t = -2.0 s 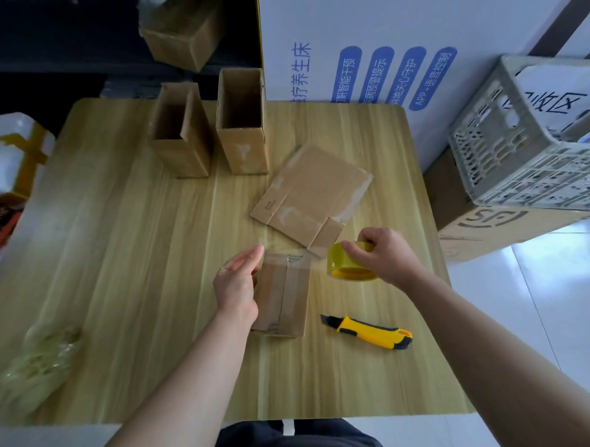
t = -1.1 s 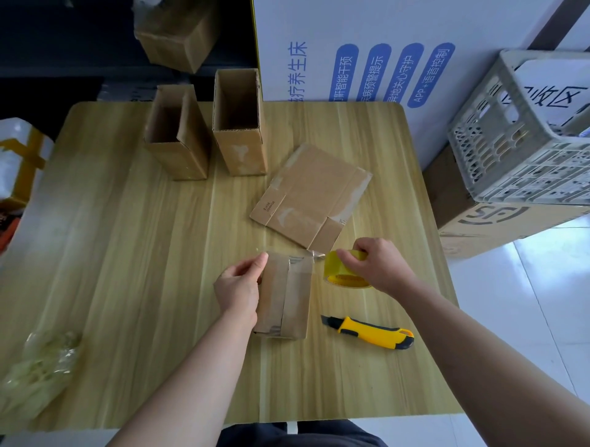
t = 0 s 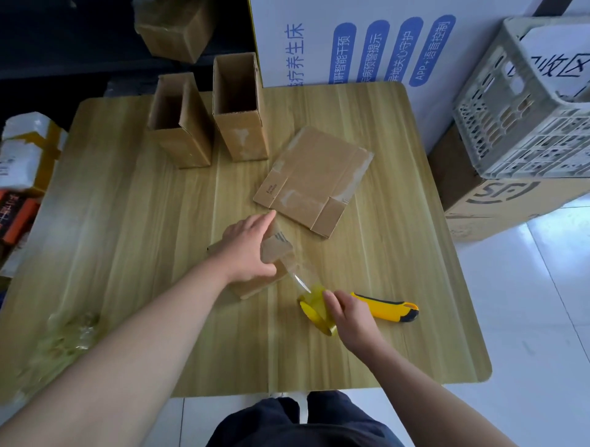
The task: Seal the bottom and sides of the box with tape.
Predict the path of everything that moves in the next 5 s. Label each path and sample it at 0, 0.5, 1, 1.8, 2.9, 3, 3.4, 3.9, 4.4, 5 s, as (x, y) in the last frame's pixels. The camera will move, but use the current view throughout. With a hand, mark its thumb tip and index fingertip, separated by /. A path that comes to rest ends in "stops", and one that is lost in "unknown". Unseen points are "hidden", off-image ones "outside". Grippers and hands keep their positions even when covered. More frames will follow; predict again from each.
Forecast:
small cardboard box: (256, 263) (252, 247) (252, 247) (252, 247) (254, 240) (253, 239) (254, 241) (254, 242) (254, 238) (255, 236)
yellowish tape roll: (317, 311) (311, 302) (302, 298) (298, 295) (282, 299) (280, 298) (279, 312) (271, 298) (283, 313) (283, 298)
yellow utility knife: (380, 309) (380, 309) (370, 305) (345, 253) (350, 287) stops
left hand: (278, 264)/(272, 204) (307, 271)/(290, 274) (294, 264)/(297, 269) (295, 259)/(298, 268) (282, 265)/(281, 270) (280, 269)/(279, 272) (273, 286)/(270, 280) (273, 299)/(272, 285) (293, 303)/(277, 282) (273, 249)/(227, 220)
right hand: (323, 292)/(333, 314) (318, 292)/(319, 310) (369, 305)/(364, 293) (318, 248)/(334, 252) (315, 239)/(281, 227) (315, 240)/(282, 226) (313, 239)/(281, 227) (313, 239)/(282, 227) (314, 235)/(283, 226) (284, 248)/(290, 233)

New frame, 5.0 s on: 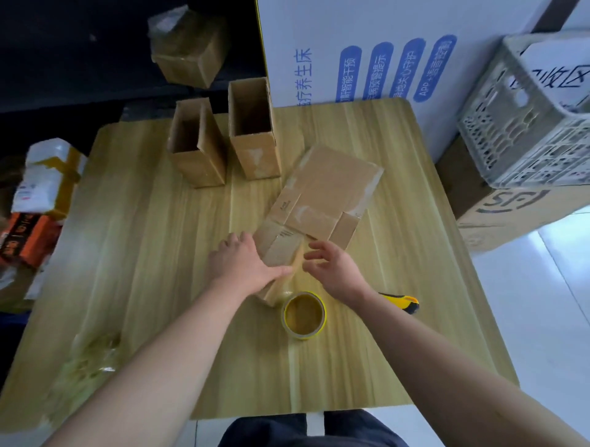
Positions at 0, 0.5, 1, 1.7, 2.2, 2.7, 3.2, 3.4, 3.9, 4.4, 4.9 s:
small cardboard box: (275, 253) (260, 266) (262, 268) (259, 268) (260, 275) stops
yellowish tape roll: (303, 315) (303, 315) (303, 315) (303, 315) (303, 315) (320, 338) (343, 347) (350, 354) (359, 356) (333, 338) (325, 319)
left hand: (292, 266)/(246, 238) (257, 224)/(253, 227) (252, 226)/(251, 228) (262, 230)/(259, 230) (221, 250)/(231, 255) (274, 340)/(280, 342) (313, 344)/(311, 347) (310, 350)/(300, 354) (299, 360)/(306, 341) (278, 301)/(280, 303) (250, 286)/(254, 288)
right hand: (303, 264)/(307, 249) (287, 232)/(289, 237) (287, 233)/(287, 234) (280, 234)/(277, 234) (308, 285)/(308, 279) (326, 366)/(329, 356) (362, 373)/(365, 369) (374, 365)/(368, 365) (368, 312)/(358, 343) (346, 314)/(332, 316) (321, 317)/(322, 308)

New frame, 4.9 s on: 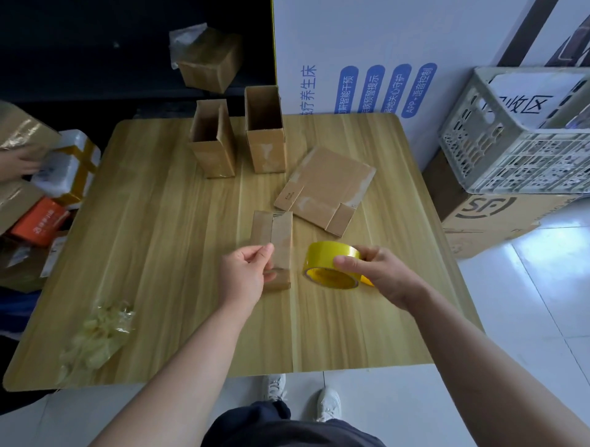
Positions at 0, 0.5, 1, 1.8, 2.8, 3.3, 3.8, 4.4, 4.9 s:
small cardboard box: (273, 244) (273, 244) (273, 244) (274, 240) (283, 229) (293, 228) stops
yellowish tape roll: (333, 265) (319, 270) (320, 270) (310, 278) (299, 285) (305, 290) (288, 291) (279, 292) (275, 288)
yellow utility knife: (366, 280) (366, 280) (366, 280) (366, 280) (366, 280) (366, 280) (358, 276) (320, 250) (342, 268)
left hand: (267, 246)/(269, 249) (240, 256)/(241, 252) (245, 256)/(247, 253) (262, 260)/(260, 260) (270, 241)/(257, 239) (302, 275)/(289, 273) (289, 267)/(282, 270) (289, 264)/(280, 265) (288, 261)/(277, 260)
right hand: (331, 258)/(328, 263) (305, 269)/(326, 272) (306, 270)/(324, 270) (295, 270)/(310, 271) (306, 276)/(305, 280) (318, 284)/(310, 284) (357, 287)/(352, 273) (310, 259)/(312, 256) (331, 273)/(327, 268)

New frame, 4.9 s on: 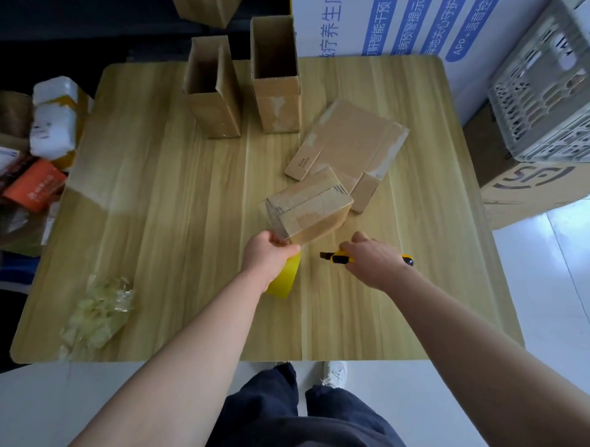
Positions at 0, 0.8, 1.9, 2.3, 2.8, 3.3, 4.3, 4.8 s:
small cardboard box: (310, 206) (304, 208) (282, 204) (271, 192) (265, 186) (266, 182) stops
yellowish tape roll: (284, 274) (265, 299) (250, 282) stops
yellow utility knife: (364, 258) (333, 236) stops
left hand: (300, 244)/(287, 242) (280, 268)/(270, 269) (241, 206)/(245, 209) (256, 211)/(254, 214) (255, 206)/(256, 200) (273, 226)/(262, 213) (269, 226)/(261, 214) (245, 212)/(260, 210)
right hand: (349, 257)/(344, 250) (321, 228)/(308, 214) (313, 217)/(297, 214) (298, 211)/(302, 202) (295, 219)/(297, 217) (293, 226)/(294, 218) (289, 230)/(302, 222) (300, 223)/(301, 223)

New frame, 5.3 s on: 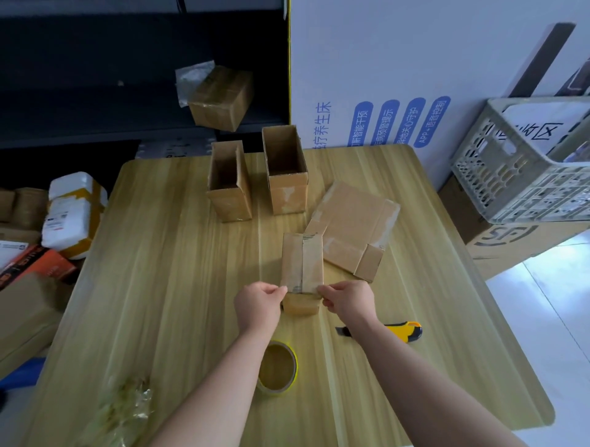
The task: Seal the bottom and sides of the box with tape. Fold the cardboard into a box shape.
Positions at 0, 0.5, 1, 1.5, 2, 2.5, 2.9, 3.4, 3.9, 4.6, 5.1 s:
small cardboard box: (302, 271) (303, 270) (305, 270) (312, 267) (307, 274) (321, 237) (349, 164) (334, 143) (346, 178) (334, 165) (334, 166)
left hand: (285, 285)/(281, 291) (284, 285)/(276, 277) (298, 281)/(279, 277) (289, 243)/(294, 253) (280, 267)/(284, 298) (310, 244)/(309, 243) (342, 162)/(335, 167) (325, 145)/(321, 145) (339, 175)/(331, 175) (327, 161)/(317, 167) (341, 179)/(322, 171)
right hand: (319, 285)/(320, 296) (320, 289)/(332, 283) (308, 286)/(328, 291) (336, 231)/(328, 249) (339, 294)/(323, 288) (343, 240)/(334, 241) (375, 157)/(364, 165) (354, 142)/(348, 141) (366, 173)/(361, 173) (353, 158)/(351, 166) (360, 172)/(366, 163)

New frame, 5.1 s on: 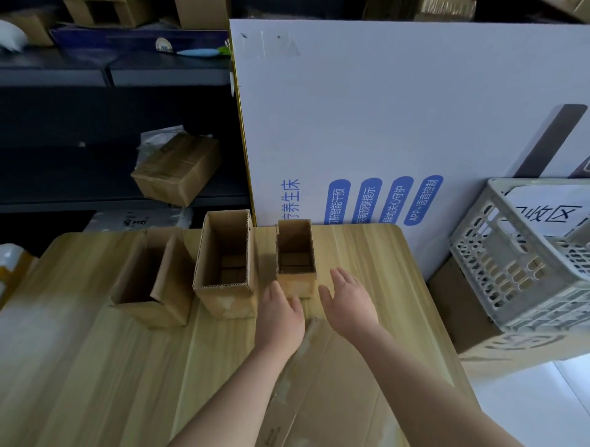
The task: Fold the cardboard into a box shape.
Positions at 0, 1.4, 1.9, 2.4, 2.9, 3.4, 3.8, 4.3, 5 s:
larger foldable cardboard carton: (329, 392) outside outside outside outside outside outside outside outside
left hand: (294, 292)/(273, 274) outside/(230, 446) outside/(131, 443) outside outside/(70, 427) outside/(81, 414) outside outside (118, 441)/outside
right hand: (321, 281)/(333, 264) outside/(418, 419) outside outside/(305, 445) outside (260, 435)/outside outside/(262, 425) (256, 441)/(259, 430) (232, 446)/outside

